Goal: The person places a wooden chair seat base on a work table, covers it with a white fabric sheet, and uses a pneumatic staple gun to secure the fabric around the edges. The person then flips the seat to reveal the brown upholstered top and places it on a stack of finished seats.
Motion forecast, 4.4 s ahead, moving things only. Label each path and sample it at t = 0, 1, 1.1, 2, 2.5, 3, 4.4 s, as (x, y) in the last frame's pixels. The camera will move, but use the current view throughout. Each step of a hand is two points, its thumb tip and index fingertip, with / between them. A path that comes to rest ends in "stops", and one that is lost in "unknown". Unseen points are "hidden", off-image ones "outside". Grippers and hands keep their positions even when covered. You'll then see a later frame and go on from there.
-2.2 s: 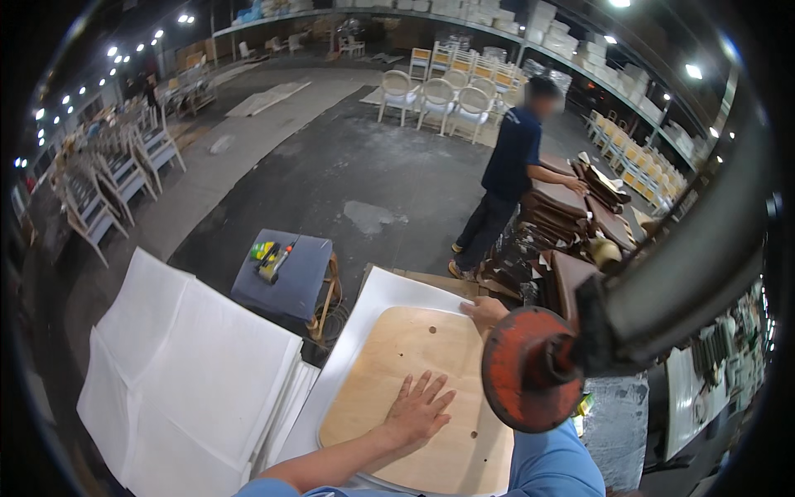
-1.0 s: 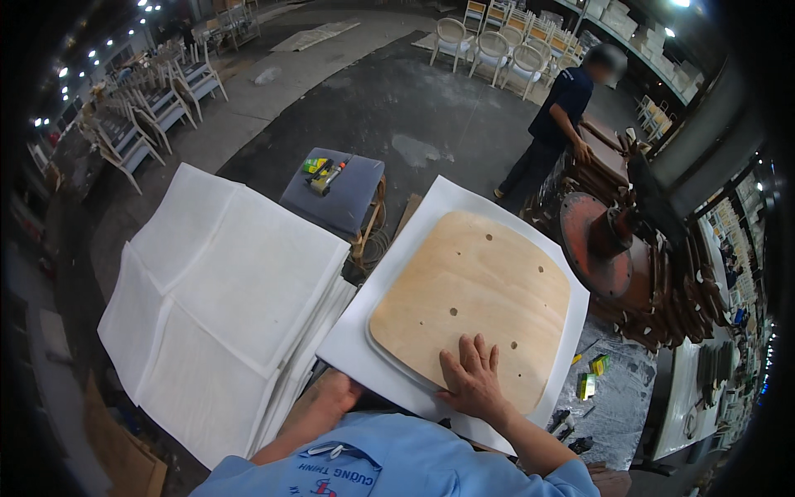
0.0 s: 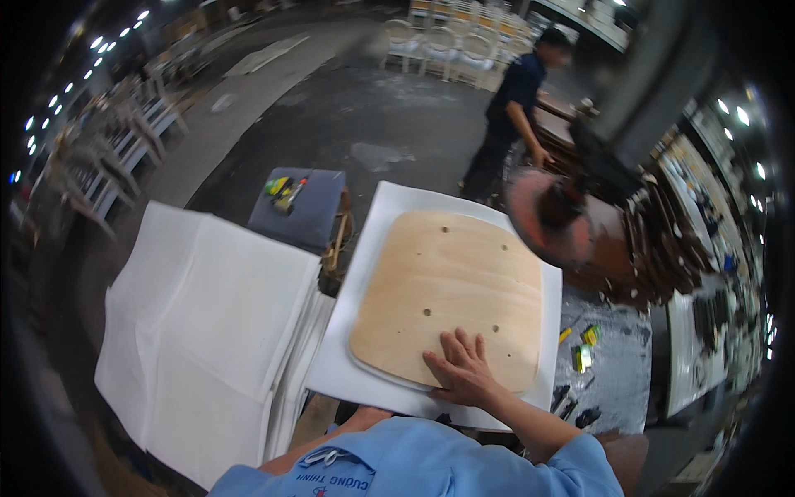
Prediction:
plywood seat base: (450, 298) (456, 307) (458, 308) (452, 307) (441, 305) (434, 305) (455, 298)
white padding sheet: (342, 335) (545, 331) (546, 332) (544, 277) (390, 206) (361, 233) (374, 227)
brown leather cover: (373, 409) hidden hidden (547, 302) (361, 255) (336, 281) (551, 322)
left hand: (399, 389)/(404, 378) (340, 369)/(345, 366) (327, 379)/(332, 379) (354, 262)/(352, 268) (364, 276)/(363, 276) (347, 282)/(344, 287) (348, 270)/(344, 277)
right hand: (434, 396)/(425, 353) (422, 397)/(415, 354) (426, 389)/(423, 348) (531, 321)/(533, 322) (529, 328)/(531, 326) (540, 327)/(535, 331) (539, 330)/(535, 334)

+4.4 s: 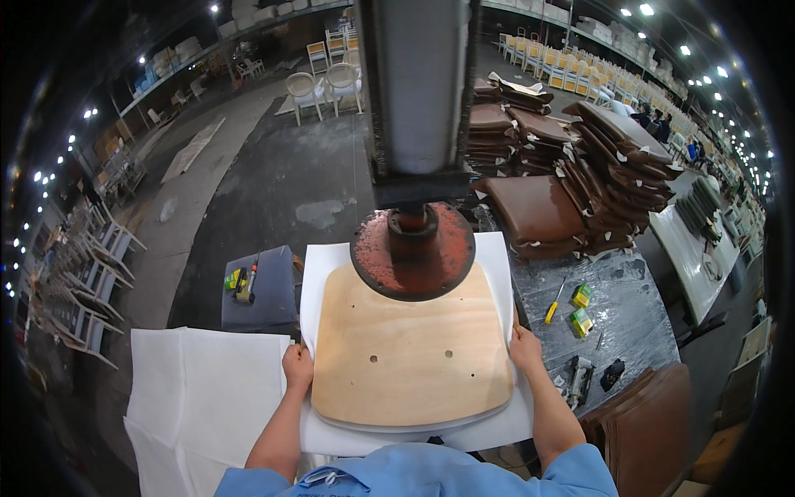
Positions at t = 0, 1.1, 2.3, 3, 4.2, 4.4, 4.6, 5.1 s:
plywood seat base: (411, 333) (410, 337) (411, 340) (408, 345) (397, 345) (397, 346) (391, 347) (410, 341)
white padding sheet: (312, 298) (313, 298) (311, 315) (313, 332) (289, 382) (284, 380) (287, 392) (287, 392)
brown leather cover: (517, 317) (517, 323) hidden (503, 311) (379, 450) stops
left hand: (304, 343)/(304, 350) (306, 338)/(308, 351) (310, 341)/(318, 350) (310, 347)/(318, 355) (380, 425)/(389, 413) (377, 409)/(382, 404) (339, 354)/(343, 346) (352, 370)/(353, 352)
right hand: (511, 327)/(511, 331) (510, 333)/(510, 338) (513, 331)/(509, 335) (505, 332)/(507, 343) (443, 391)/(450, 367) (447, 387)/(455, 365) (447, 388)/(456, 365) (463, 370)/(473, 348)

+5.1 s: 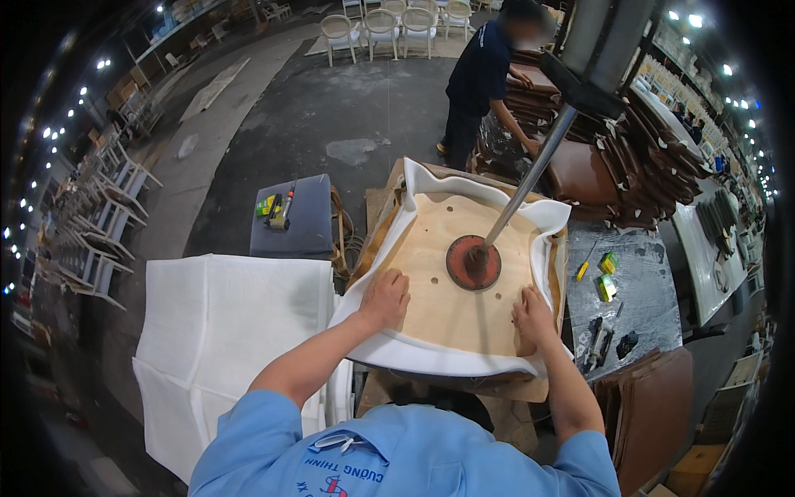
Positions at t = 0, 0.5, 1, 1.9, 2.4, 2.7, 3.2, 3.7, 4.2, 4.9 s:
white padding sheet: (360, 302) (360, 302) (360, 302) (360, 302) (360, 302) (407, 250) (381, 211) (373, 233) (397, 173) (367, 204)
brown leather cover: (441, 380) (441, 380) (441, 380) (441, 380) (441, 380) (576, 240) (468, 198) (361, 169) hidden hidden
left hand: (402, 297)/(403, 279) (408, 300)/(406, 277) (405, 298)/(402, 279) (400, 302)/(399, 280) (402, 301)/(401, 278) (405, 303)/(401, 281) (385, 247)/(355, 222) (383, 197)/(368, 197) (376, 202)/(371, 192) (375, 269)/(356, 246)
right hand: (507, 304)/(516, 284) (483, 303)/(500, 282) (489, 306)/(501, 282) (479, 308)/(491, 286) (485, 307)/(497, 284) (529, 261)/(546, 251) (528, 237)/(539, 240) (519, 222)/(529, 217) (522, 227)/(532, 219) (548, 282)/(559, 282)

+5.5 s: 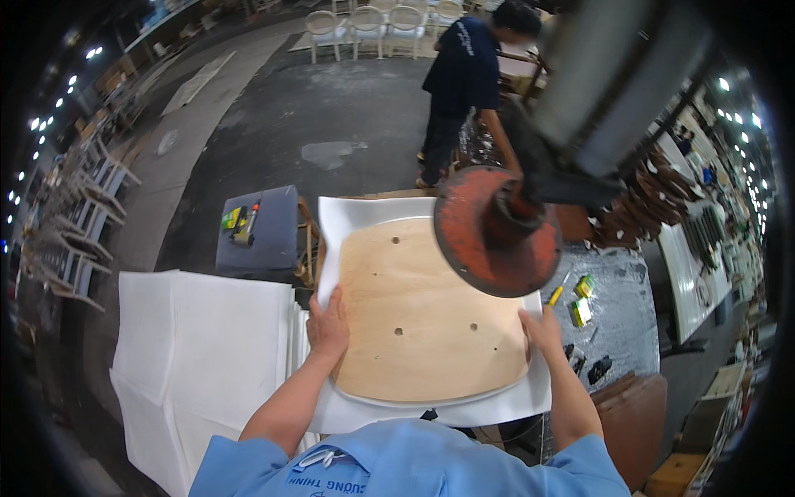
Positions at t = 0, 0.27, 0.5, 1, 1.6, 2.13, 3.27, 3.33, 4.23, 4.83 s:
white padding sheet: (330, 255) (334, 249) (335, 254) (330, 308) (326, 308) (323, 300) (332, 261) (330, 264) (322, 333) (322, 343)
brown leather cover: hidden hidden (449, 440) (418, 439) (443, 432) (442, 424) hidden hidden (430, 433) (407, 440)
left hand: (345, 304)/(341, 284) (339, 301)/(335, 282) (346, 303)/(339, 278) (395, 390)/(400, 381) (404, 406)/(432, 384) (402, 395)/(436, 378) (338, 303)/(305, 284) (341, 302)/(308, 281) (391, 409)/(403, 396) (400, 399)/(404, 389)
right hand: (525, 312)/(541, 312) (518, 309)/(536, 310) (508, 330)/(536, 306) (468, 398)/(468, 390) (432, 427)/(430, 421) (436, 398)/(427, 403) (519, 303)/(534, 306) (518, 305)/(534, 306) (476, 399)/(467, 390) (417, 402)/(410, 380)

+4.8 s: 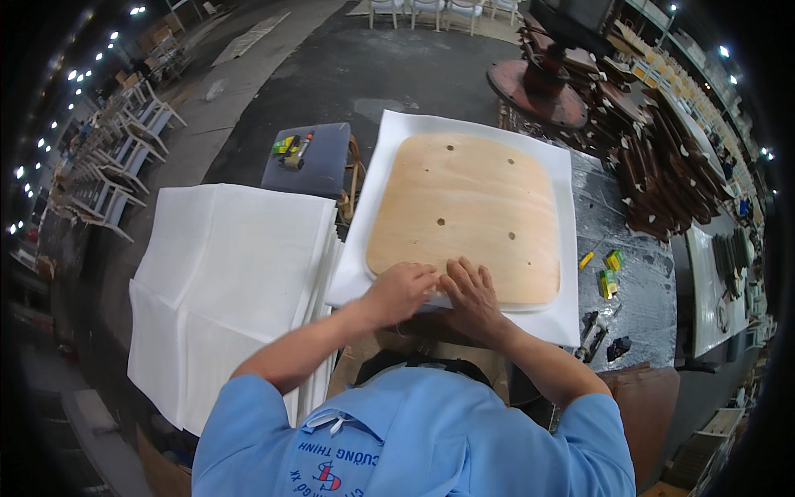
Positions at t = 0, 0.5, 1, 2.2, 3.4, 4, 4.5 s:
white padding sheet: (364, 217) (352, 256) (347, 242) (369, 211) (384, 155) stops
brown leather cover: (435, 326) (403, 319) (398, 300) (451, 327) hidden hidden hidden
left hand: (429, 293)/(435, 282) (388, 306)/(392, 309) (386, 285)/(393, 297) (472, 314)/(481, 322) (379, 188)/(361, 193) (375, 190)/(363, 196) (376, 195)/(364, 200)
right hand: (444, 309)/(441, 279) (422, 297)/(401, 266) (415, 281)/(401, 265) (495, 322)/(483, 282) (552, 237)/(565, 242) (549, 227)/(563, 235) (548, 228)/(561, 235)

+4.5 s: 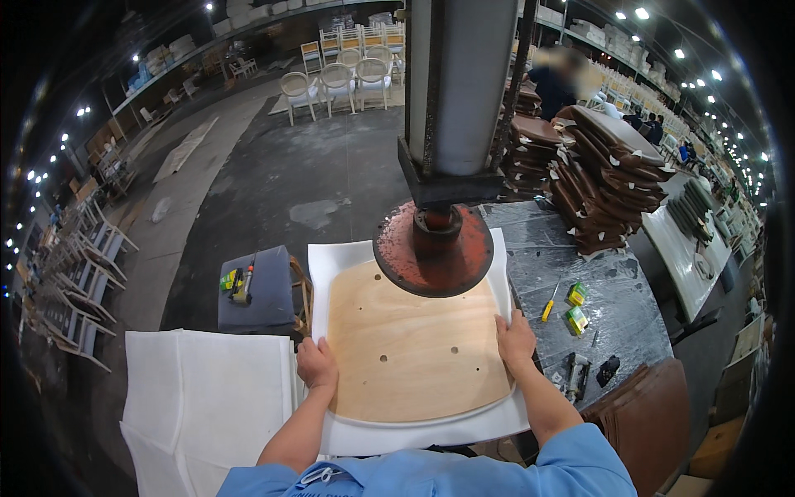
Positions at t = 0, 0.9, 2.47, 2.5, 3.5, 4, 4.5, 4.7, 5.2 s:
white padding sheet: (320, 302) (319, 301) (330, 326) stops
left hand: (323, 336)/(314, 343) (319, 337)/(311, 344) (372, 360)/(363, 335) (380, 363)/(372, 336) (389, 371)/(377, 344) (392, 375)/(381, 348) (388, 337)/(379, 315) (386, 309)/(375, 289) (380, 345)/(373, 322)
right hand: (497, 316)/(512, 316) (497, 317)/(511, 315) (447, 346)/(457, 321) (442, 349)/(451, 324) (451, 346)/(451, 326) (457, 352)/(457, 331) (452, 314)/(448, 301) (435, 291)/(429, 278) (450, 328)/(447, 310)

